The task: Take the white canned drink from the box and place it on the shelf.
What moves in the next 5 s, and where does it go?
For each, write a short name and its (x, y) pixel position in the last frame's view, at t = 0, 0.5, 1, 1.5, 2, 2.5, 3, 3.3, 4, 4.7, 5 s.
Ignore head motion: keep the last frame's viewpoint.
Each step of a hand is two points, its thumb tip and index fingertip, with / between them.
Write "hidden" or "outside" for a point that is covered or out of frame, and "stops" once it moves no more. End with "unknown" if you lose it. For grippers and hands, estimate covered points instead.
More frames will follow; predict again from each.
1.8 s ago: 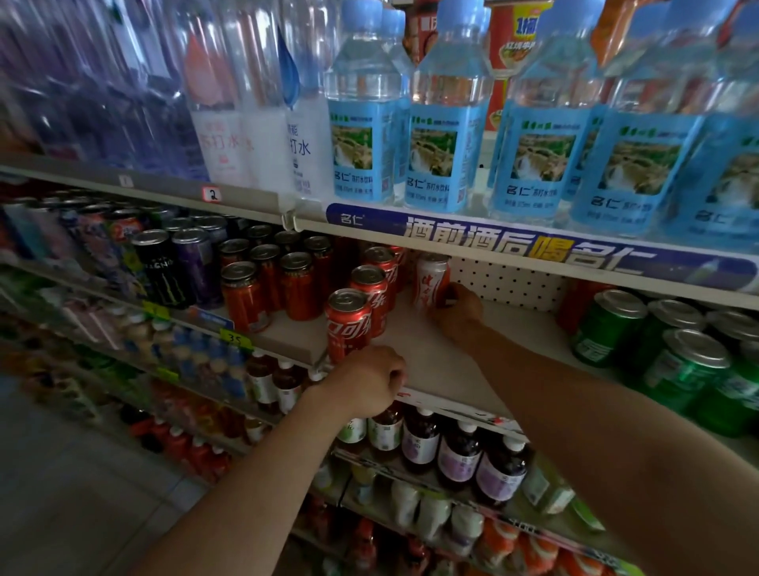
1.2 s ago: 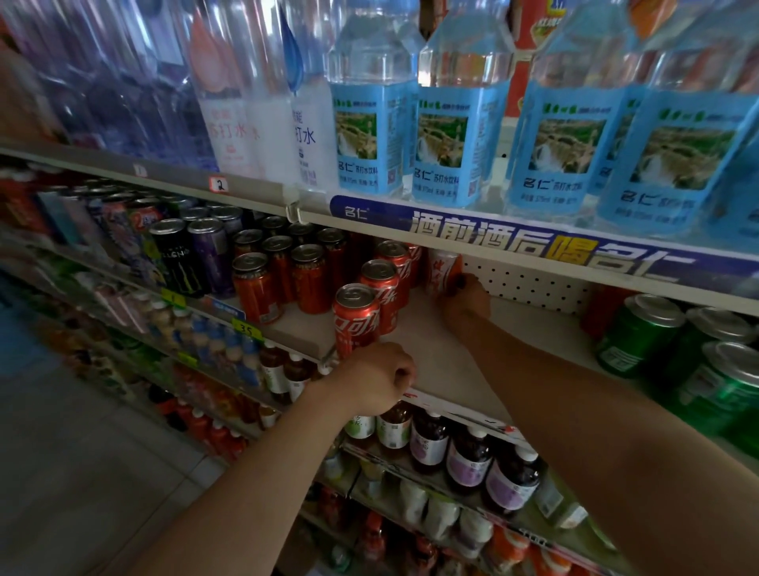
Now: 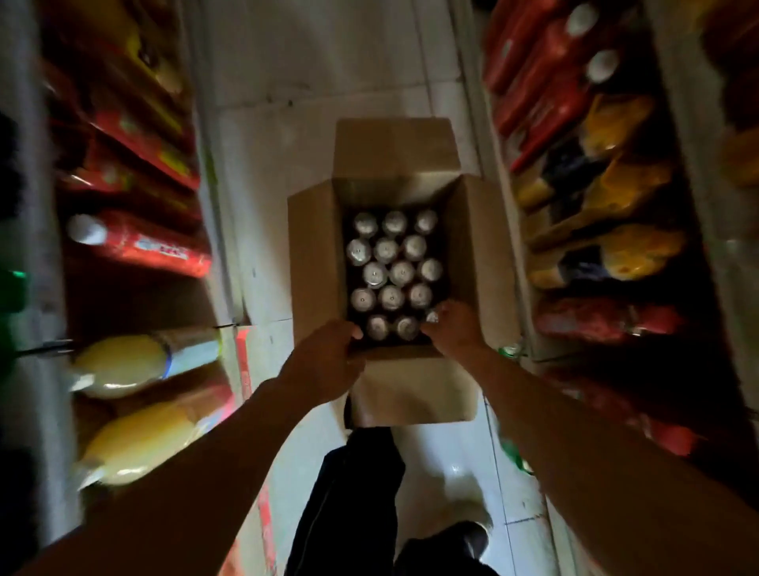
white and orange can: (434, 317) (424, 315) (496, 300) hidden hidden hidden hidden hidden hidden hidden hidden
left hand: (363, 362)/(352, 342) (358, 360)/(364, 331) (500, 378)/(489, 259) unknown
right hand: (415, 327)/(431, 321) (420, 311)/(426, 307) (509, 289)/(509, 284) unknown

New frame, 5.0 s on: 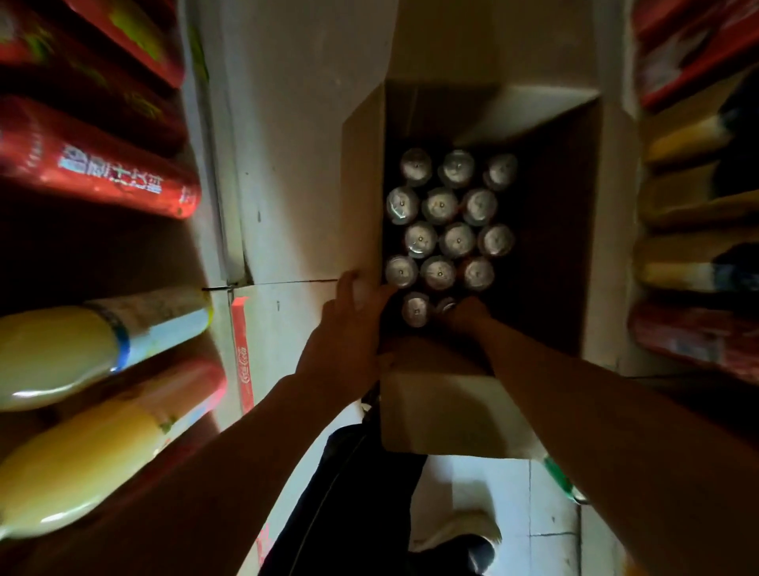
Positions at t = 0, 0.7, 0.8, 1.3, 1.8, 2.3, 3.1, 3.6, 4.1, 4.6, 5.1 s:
white and orange can: (415, 310) hidden hidden hidden hidden hidden hidden hidden hidden (418, 307) (437, 308)
left hand: (396, 356)/(398, 277) outside unknown

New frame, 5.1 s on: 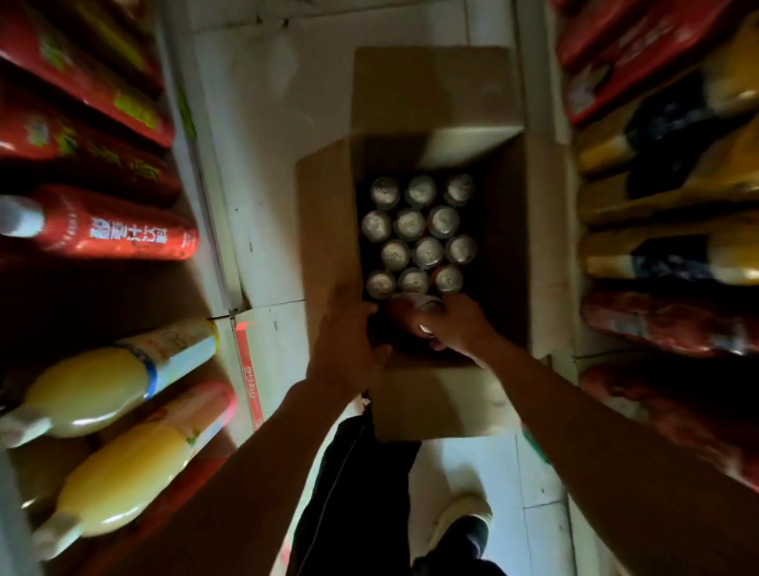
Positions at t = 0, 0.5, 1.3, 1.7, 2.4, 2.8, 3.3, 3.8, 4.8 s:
white and orange can: (447, 279) hidden hidden hidden hidden hidden hidden hidden (466, 282)

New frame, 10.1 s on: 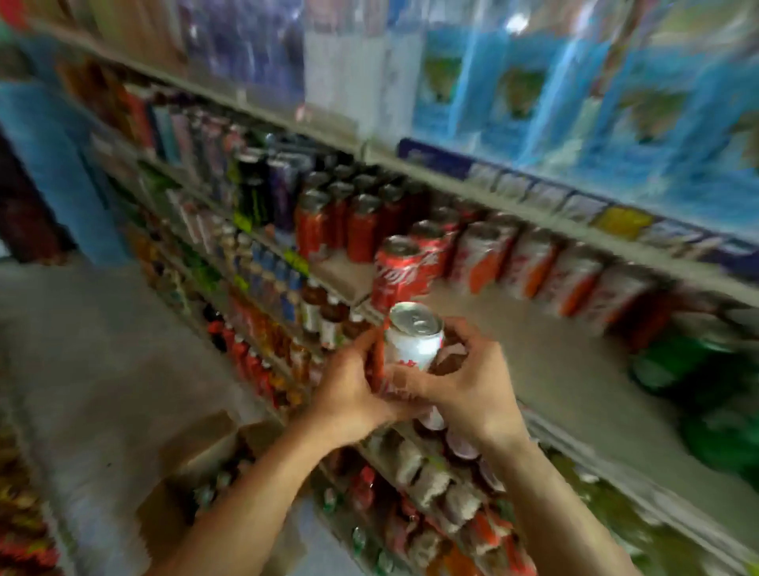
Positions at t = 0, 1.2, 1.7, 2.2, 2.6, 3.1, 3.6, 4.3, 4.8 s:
white and orange can: (407, 347) (517, 281) (517, 275) hidden hidden hidden hidden (515, 272) (515, 272)
white and orange can: (219, 531) (219, 531) (219, 531) (219, 531) (219, 531) (220, 541) (217, 480) (418, 327) (545, 308)
left hand: (427, 407)/(406, 344) (464, 337)/(468, 319) (464, 334)/(465, 316) (277, 428)/(274, 432) (205, 555)/(190, 549) (210, 550)/(201, 529) (226, 502)/(214, 467) (429, 388)/(420, 314) (505, 346)/(500, 301)
right hand: (385, 378)/(414, 331) (528, 282)/(526, 284) (502, 294)/(518, 287) (283, 414)/(289, 414) (244, 531)/(245, 515) (217, 538)/(218, 539) (204, 470)/(208, 469) (402, 378)/(414, 336) (527, 329)/(557, 308)

